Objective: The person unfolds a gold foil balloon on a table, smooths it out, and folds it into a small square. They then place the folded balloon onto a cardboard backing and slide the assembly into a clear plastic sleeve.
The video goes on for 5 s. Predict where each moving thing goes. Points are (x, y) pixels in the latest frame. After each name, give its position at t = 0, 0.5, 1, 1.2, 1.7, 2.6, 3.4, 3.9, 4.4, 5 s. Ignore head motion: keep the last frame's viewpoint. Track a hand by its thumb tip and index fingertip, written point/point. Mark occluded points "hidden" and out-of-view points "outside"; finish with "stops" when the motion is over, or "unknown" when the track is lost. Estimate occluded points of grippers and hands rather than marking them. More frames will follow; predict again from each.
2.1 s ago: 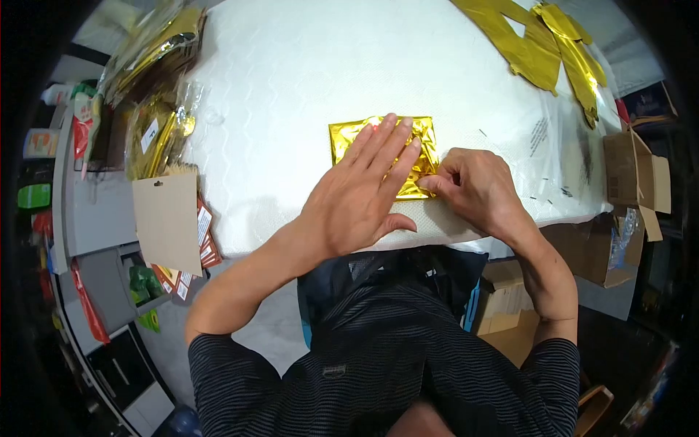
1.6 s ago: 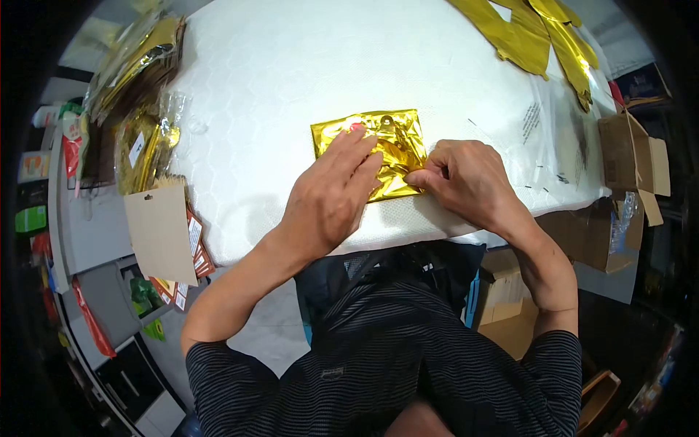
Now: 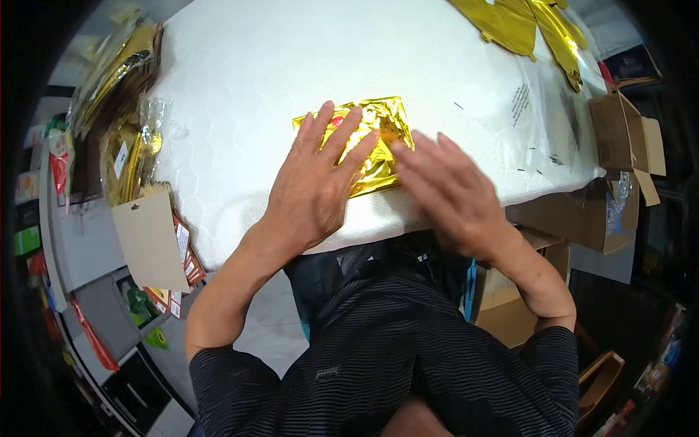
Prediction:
folded gold foil balloon: (353, 149) (354, 149) (350, 148) (351, 149) (351, 147) (359, 145) (361, 139) (381, 125) (390, 127) (394, 132)
left hand: (354, 171)/(374, 134) (356, 171)/(374, 133) (348, 168)/(374, 133) (353, 178)/(368, 133) (357, 245)/(355, 183) (340, 183)/(351, 163) (354, 179)/(363, 158) (333, 117)/(340, 126) (345, 117)/(351, 122) (351, 120)/(357, 125)
right hand: (418, 204)/(412, 153) (411, 220)/(405, 166) (404, 190)/(381, 163) (405, 193)/(382, 167) (406, 191)/(383, 165) (410, 178)/(409, 173) (419, 177)/(412, 170) (462, 72)/(404, 74) (402, 136)/(391, 126) (398, 136)/(391, 120)

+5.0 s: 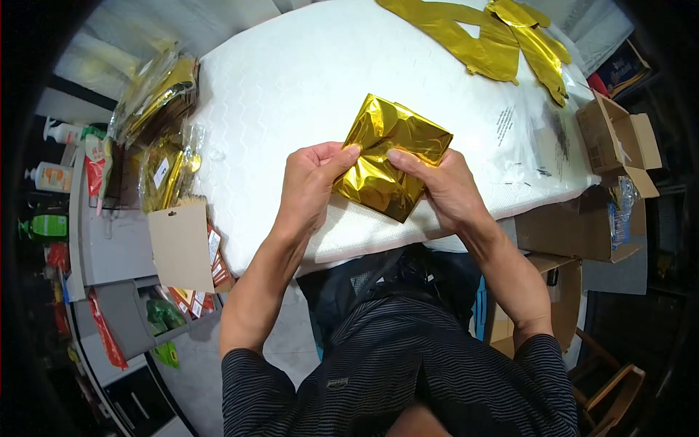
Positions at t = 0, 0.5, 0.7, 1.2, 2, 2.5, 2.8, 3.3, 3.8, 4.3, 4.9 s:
folded gold foil balloon: (390, 156) (402, 152) (406, 155) (409, 200) (405, 238) (406, 229) (414, 228) (446, 221) (436, 214) stops
cardboard backing card: (180, 248) (180, 248) (180, 248) (180, 248) (180, 248) (179, 243) (183, 204) (346, 158) (337, 161) (349, 165) (351, 164)
left hand: (356, 147)/(362, 152) (368, 174)/(371, 170) (371, 184)/(373, 173) (391, 196)/(387, 171) (154, 234)/(135, 228) (143, 227)/(135, 224) (137, 208)/(137, 205) (287, 162)/(277, 144) (276, 166)/(266, 144) (305, 146)/(293, 139) (263, 127)/(259, 117)
right hand: (391, 157)/(388, 147) (401, 156)/(399, 146) (409, 156)/(405, 142) (417, 205)/(416, 186) (411, 241)/(412, 215) (411, 234)/(413, 210) (422, 234)/(424, 207) (452, 230)/(455, 204) (444, 223)/(446, 198) (443, 218)/(442, 206) (440, 221)/(444, 200)

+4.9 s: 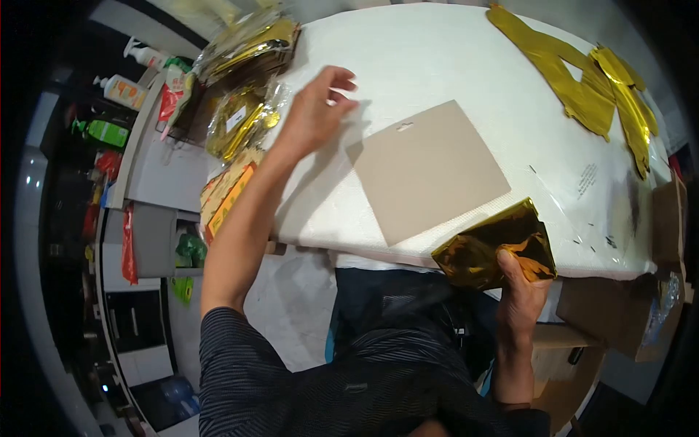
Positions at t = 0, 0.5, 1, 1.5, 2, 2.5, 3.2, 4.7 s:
folded gold foil balloon: (498, 248) (495, 248) (494, 247) (494, 246) (493, 246) (496, 246) (499, 247) (517, 253)
cardboard backing card: (428, 170) (428, 170) (428, 170) (428, 170) (428, 170) (428, 170) (428, 170) (461, 168)
white string bundle: (295, 118) (295, 118) (293, 123) (401, 135) (428, 166) (397, 171) (420, 186) (482, 186)
left hand: (352, 104)/(349, 93) (274, 129)/(275, 107) (287, 129)/(295, 115) (388, 127)/(384, 124) (406, 181)/(411, 170) (382, 158)/(398, 149) (400, 198)/(419, 178) (452, 189)/(463, 189)
right hand: (500, 257)/(511, 237) (503, 253)/(509, 237) (501, 252)/(509, 239) (499, 252)/(508, 239) (496, 254)/(502, 239) (496, 258)/(503, 241) (504, 255)/(506, 243) (520, 263)/(529, 244)

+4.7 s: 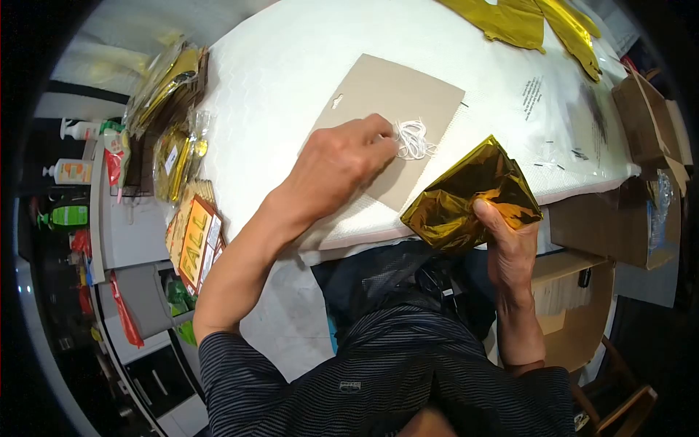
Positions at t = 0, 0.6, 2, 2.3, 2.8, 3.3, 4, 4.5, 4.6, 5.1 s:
folded gold foil balloon: (472, 197) (490, 192) (403, 110) (401, 116) (392, 117) (389, 116) (382, 109) (423, 132) (427, 137) (476, 153)
cardboard backing card: (384, 129) (384, 124) (382, 126) (385, 126) (383, 125) (383, 119) (382, 111) (425, 130) (429, 136) (473, 151)
left hand: (379, 153)/(390, 149) (428, 150)/(425, 120) (343, 98)/(325, 87) (341, 100)/(334, 92) (340, 92)/(348, 100) (370, 106)/(371, 104) (367, 100)/(373, 96) (404, 119)/(404, 106) (409, 125)/(407, 109) (438, 162)/(436, 129)
right hand: (479, 207)/(483, 183) (498, 201)/(501, 179) (404, 107)/(413, 107) (398, 112)/(408, 109) (390, 112)/(399, 106) (388, 113)/(396, 107) (455, 108)/(463, 98) (432, 137)/(436, 127) (436, 143)/(439, 131) (481, 167)/(485, 149)

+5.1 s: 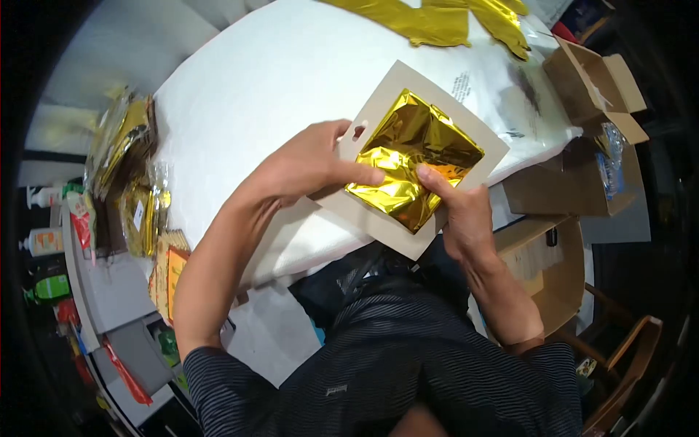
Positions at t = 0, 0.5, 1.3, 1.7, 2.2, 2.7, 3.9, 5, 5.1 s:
folded gold foil balloon: (414, 161) (492, 210) (529, 205) (524, 205) (508, 198) (498, 203) (439, 197) (444, 178) (441, 176)
cardboard backing card: (411, 160) (491, 206) (527, 199) (520, 200) (499, 195) (490, 200) (443, 198) (440, 178) (438, 174)
clear plastic sleeve with warning text: (484, 96) (484, 96) (474, 106) (441, 95) (346, 144) (342, 140) (370, 138) (389, 141) (388, 132)
left hand: (381, 177)/(375, 146) (446, 166)/(449, 136) (406, 122)/(428, 99) (375, 124)/(387, 109) (306, 167)/(315, 141) (309, 158)/(318, 144) (382, 146)/(380, 141) (425, 170)/(426, 164) (427, 169)/(429, 163)
right hand: (419, 173)/(422, 154) (495, 220)/(501, 201) (533, 214)/(540, 202) (528, 212)/(534, 200) (514, 207)/(516, 189) (503, 214)/(510, 192) (447, 207)/(450, 197) (444, 188)/(448, 179) (442, 186)/(444, 176)

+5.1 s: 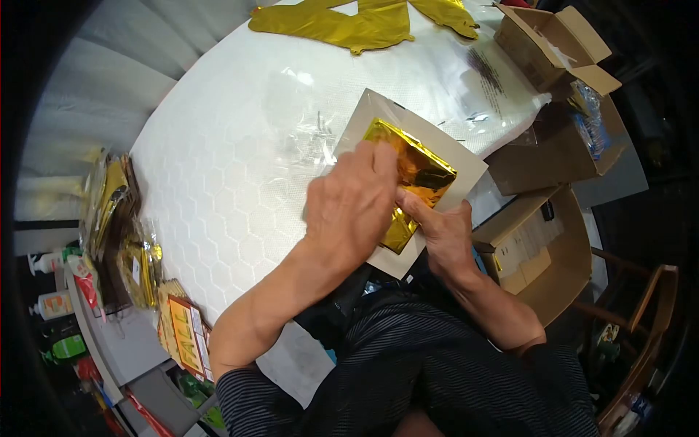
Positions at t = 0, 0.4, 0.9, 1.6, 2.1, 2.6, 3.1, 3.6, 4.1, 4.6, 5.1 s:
folded gold foil balloon: (400, 182) (394, 183) (388, 184) (393, 177) (389, 171) (354, 166) (352, 178) (375, 194) (379, 215) (374, 242) (365, 250)
cardboard backing card: (396, 181) (393, 181) (386, 184) (393, 176) (387, 170) (349, 168) (349, 179) (371, 194) (376, 221) (371, 245) (362, 252)
clear plastic sleeve with warning text: (333, 153) (314, 150) (313, 155) (315, 148) (322, 142) (287, 135) (303, 142) (336, 150) (347, 178) (344, 208) (337, 222)
left hand: (382, 180)/(380, 174) (356, 167)/(353, 152) (339, 173)/(343, 155) (353, 178)/(357, 161) (353, 191)/(335, 160) (317, 192)/(302, 170) (299, 193)/(295, 178) (321, 202)/(318, 185) (316, 235)/(319, 217) (385, 307)/(401, 299) (382, 289)/(396, 285)
right hand: (401, 193)/(403, 182) (394, 195)/(397, 183) (390, 194)/(395, 182) (394, 190)/(398, 176) (389, 186)/(393, 169) (364, 177)/(371, 154) (403, 210)/(391, 193) (387, 215)/(387, 189) (394, 246)/(393, 231) (390, 277)/(388, 272) (385, 279)/(381, 270)

